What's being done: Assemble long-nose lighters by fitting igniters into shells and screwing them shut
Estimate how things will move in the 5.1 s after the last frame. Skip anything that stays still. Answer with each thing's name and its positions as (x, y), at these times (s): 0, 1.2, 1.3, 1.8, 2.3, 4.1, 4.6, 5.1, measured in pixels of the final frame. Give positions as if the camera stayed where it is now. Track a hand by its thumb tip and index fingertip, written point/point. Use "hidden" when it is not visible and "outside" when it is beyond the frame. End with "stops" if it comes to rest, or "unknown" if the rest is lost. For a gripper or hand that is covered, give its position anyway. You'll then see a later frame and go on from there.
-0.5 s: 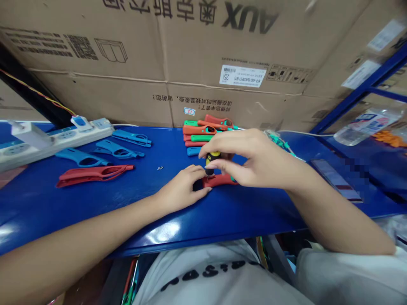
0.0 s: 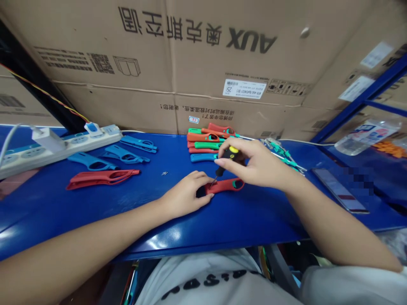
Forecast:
black and yellow screwdriver: (228, 158) (277, 148) (276, 149) (273, 156) stops
red long-nose lighter: (225, 186) (219, 181) (219, 180) (213, 158) (211, 156) (210, 128) stops
left hand: (212, 195)/(218, 184) (203, 184)/(206, 178) (202, 183)/(206, 178) (198, 163)/(200, 156) (197, 161)/(199, 155) (197, 130)/(199, 126) (197, 130)/(198, 129) (202, 163)/(203, 142)
right hand: (217, 161)/(221, 161) (267, 152)/(270, 153) (266, 154)/(270, 155) (261, 142)/(260, 139) (252, 138)/(255, 136) unknown

